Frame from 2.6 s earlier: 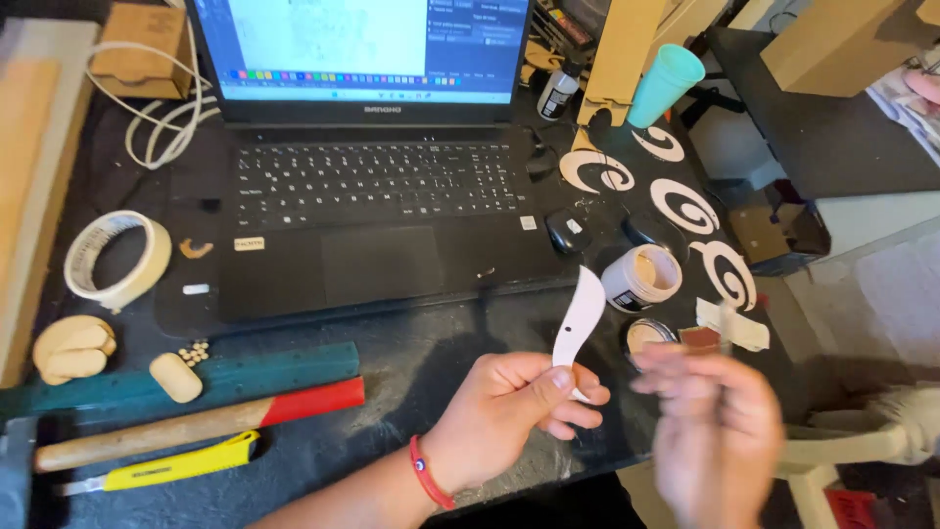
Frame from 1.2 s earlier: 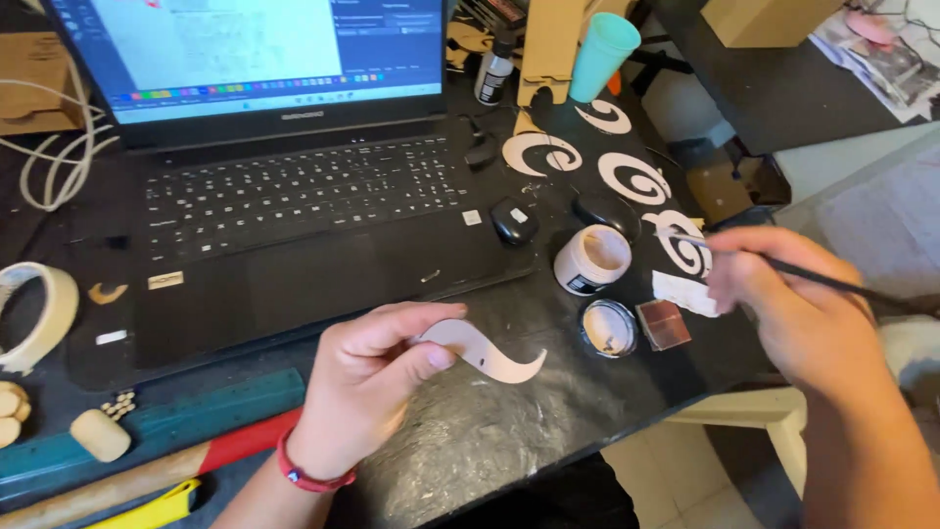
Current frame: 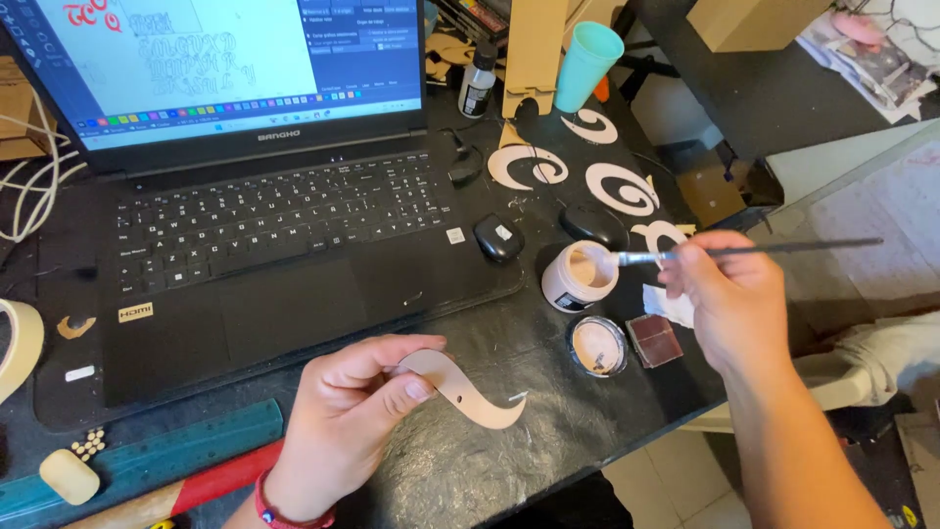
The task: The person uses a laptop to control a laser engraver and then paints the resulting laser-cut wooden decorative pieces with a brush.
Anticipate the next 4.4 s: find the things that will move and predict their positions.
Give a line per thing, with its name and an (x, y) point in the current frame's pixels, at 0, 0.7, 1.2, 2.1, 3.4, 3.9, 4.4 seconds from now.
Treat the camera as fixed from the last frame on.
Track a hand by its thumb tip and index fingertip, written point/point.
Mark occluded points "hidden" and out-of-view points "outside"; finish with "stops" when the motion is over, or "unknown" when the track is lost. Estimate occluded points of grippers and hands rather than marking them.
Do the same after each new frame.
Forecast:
S-shaped wooden flourish: (463, 394) (472, 406) (468, 419) (466, 437) (464, 455) (463, 449) (471, 452)
black-handled paintbrush: (742, 250) (652, 445) (616, 485) (621, 489) (633, 504) (613, 517) (614, 525)
left hand: (429, 385)/(437, 343) (438, 390)/(460, 350) (436, 404)/(461, 361) (430, 416)/(460, 374) (434, 433)/(474, 391) (437, 428)/(473, 387) (445, 429)/(480, 391)
right hand: (685, 250)/(684, 247) (624, 449)/(632, 423) (611, 497)/(616, 472) (613, 507)/(619, 478) (639, 520)/(628, 495) outside/(602, 509) outside/(602, 521)

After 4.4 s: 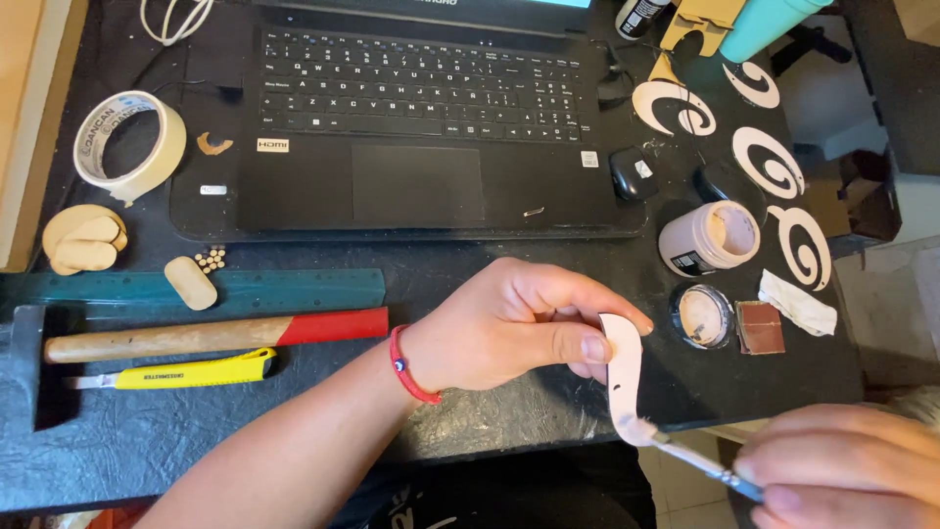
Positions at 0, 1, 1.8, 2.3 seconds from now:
black-handled paintbrush: (764, 495) (751, 512) outside outside
right hand: outside/(764, 487) outside/(740, 517) outside outside

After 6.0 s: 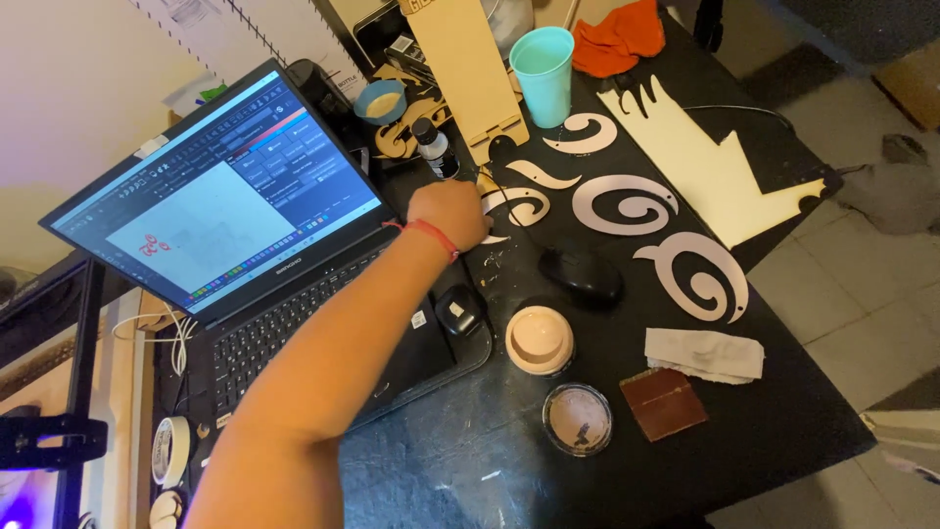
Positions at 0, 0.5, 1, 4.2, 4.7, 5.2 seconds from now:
C-shaped wooden swirl: (507, 206) (496, 223) (386, 238) (225, 508) outside outside
black-handled paintbrush: hidden hidden (903, 409) hidden outside outside
left hand: (481, 217)/(463, 211) (474, 227)/(449, 216) (358, 267)/(333, 285) (257, 488)/(286, 484) outside outside

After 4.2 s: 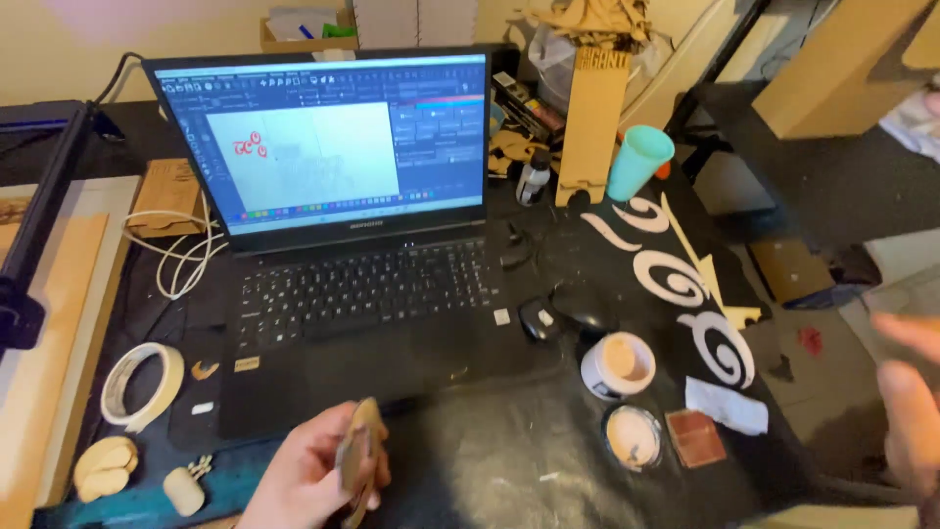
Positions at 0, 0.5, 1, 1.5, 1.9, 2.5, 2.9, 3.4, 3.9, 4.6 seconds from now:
C-shaped wooden swirl: (360, 458) (473, 517) outside outside outside (474, 445) (472, 436) (473, 440) (473, 446) (482, 452)
black-handled paintbrush: hidden outside outside outside outside (785, 501) (779, 397) (706, 354) (766, 358) (647, 511)
left hand: (372, 447)/(380, 453) outside outside outside outside (470, 470)/(480, 471) (465, 459)/(474, 461) (467, 464)/(475, 475) (467, 463)/(476, 481) (475, 470)/(481, 496)
right hand: (885, 334)/(871, 290) outside outside outside outside (754, 489)/(729, 473) (710, 384)/(718, 379) (654, 361)/(652, 358) (708, 358)/(717, 352) (617, 502)/(644, 505)

